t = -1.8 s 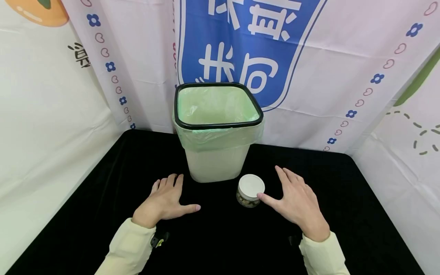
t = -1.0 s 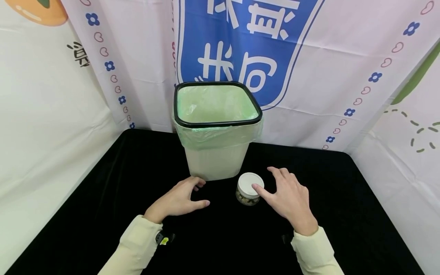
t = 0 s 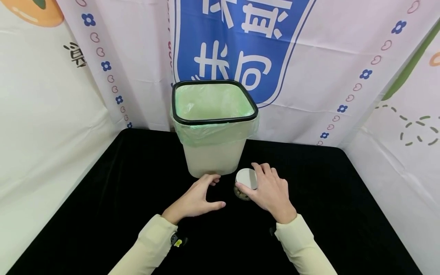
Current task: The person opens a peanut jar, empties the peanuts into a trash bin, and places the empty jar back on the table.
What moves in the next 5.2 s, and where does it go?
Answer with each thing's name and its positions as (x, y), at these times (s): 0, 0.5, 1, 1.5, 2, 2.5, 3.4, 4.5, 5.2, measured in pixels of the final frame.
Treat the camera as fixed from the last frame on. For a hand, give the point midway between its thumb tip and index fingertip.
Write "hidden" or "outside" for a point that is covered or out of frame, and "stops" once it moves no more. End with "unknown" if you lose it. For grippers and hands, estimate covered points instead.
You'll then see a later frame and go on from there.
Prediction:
clear jar of peanuts: (242, 192) (242, 192) (242, 194) (238, 192) (232, 189) (230, 185) stops
white round jar lid: (247, 180) (247, 180) (246, 179) (242, 178) (238, 175) (233, 174) (230, 174) stops
left hand: (216, 187) (221, 188) (224, 188) (230, 186) (233, 184) (234, 181) stops
right hand: (239, 173) (235, 174) (235, 177) (233, 178) (230, 177) (225, 177) (223, 178) (216, 179) (214, 177)

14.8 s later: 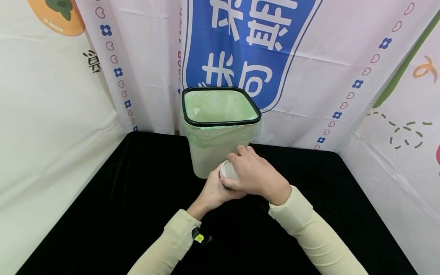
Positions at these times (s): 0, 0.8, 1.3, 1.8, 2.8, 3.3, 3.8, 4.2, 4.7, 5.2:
white round jar lid: (232, 170) (231, 169) (230, 169) (230, 169) (229, 168) (229, 168) (230, 168) (233, 163) (240, 161) (252, 160)
right hand: (220, 170) (220, 165) (220, 170) (218, 169) (215, 169) (214, 170) (214, 169) (217, 165) (224, 161) (237, 160)

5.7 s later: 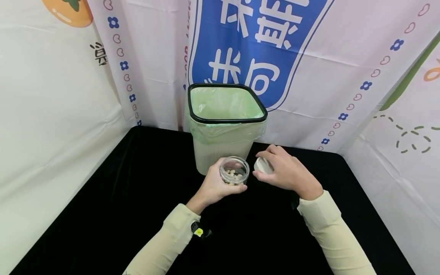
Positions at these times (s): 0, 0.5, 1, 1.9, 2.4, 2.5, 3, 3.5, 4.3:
clear jar of peanuts: (234, 173) (234, 173) (233, 170) (212, 167) (195, 163) (192, 162) (180, 153) (173, 147) (166, 135)
white round jar lid: (265, 166) (261, 178) (260, 184) (258, 190) (258, 191) (258, 191) (259, 191) stops
left hand: (236, 172) (236, 173) (236, 170) (214, 168) (198, 162) (196, 161) (184, 153) (178, 146) (170, 135)
right hand: (249, 165) (247, 177) (245, 184) (244, 192) (244, 192) (244, 192) (244, 192) (246, 187) (261, 151)

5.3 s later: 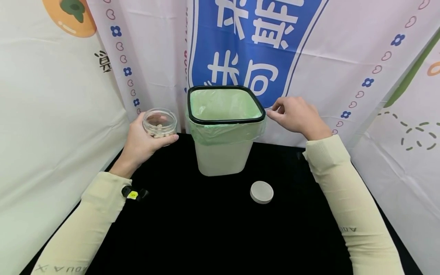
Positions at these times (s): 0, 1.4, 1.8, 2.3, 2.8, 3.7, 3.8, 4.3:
clear jar of peanuts: (159, 125) (166, 104) (167, 95) (173, 92) (177, 86) (178, 74) stops
left hand: (165, 125) (171, 106) (171, 99) (177, 94) (179, 90) (177, 78) stops
right hand: (263, 113) (253, 110) (255, 112) stops

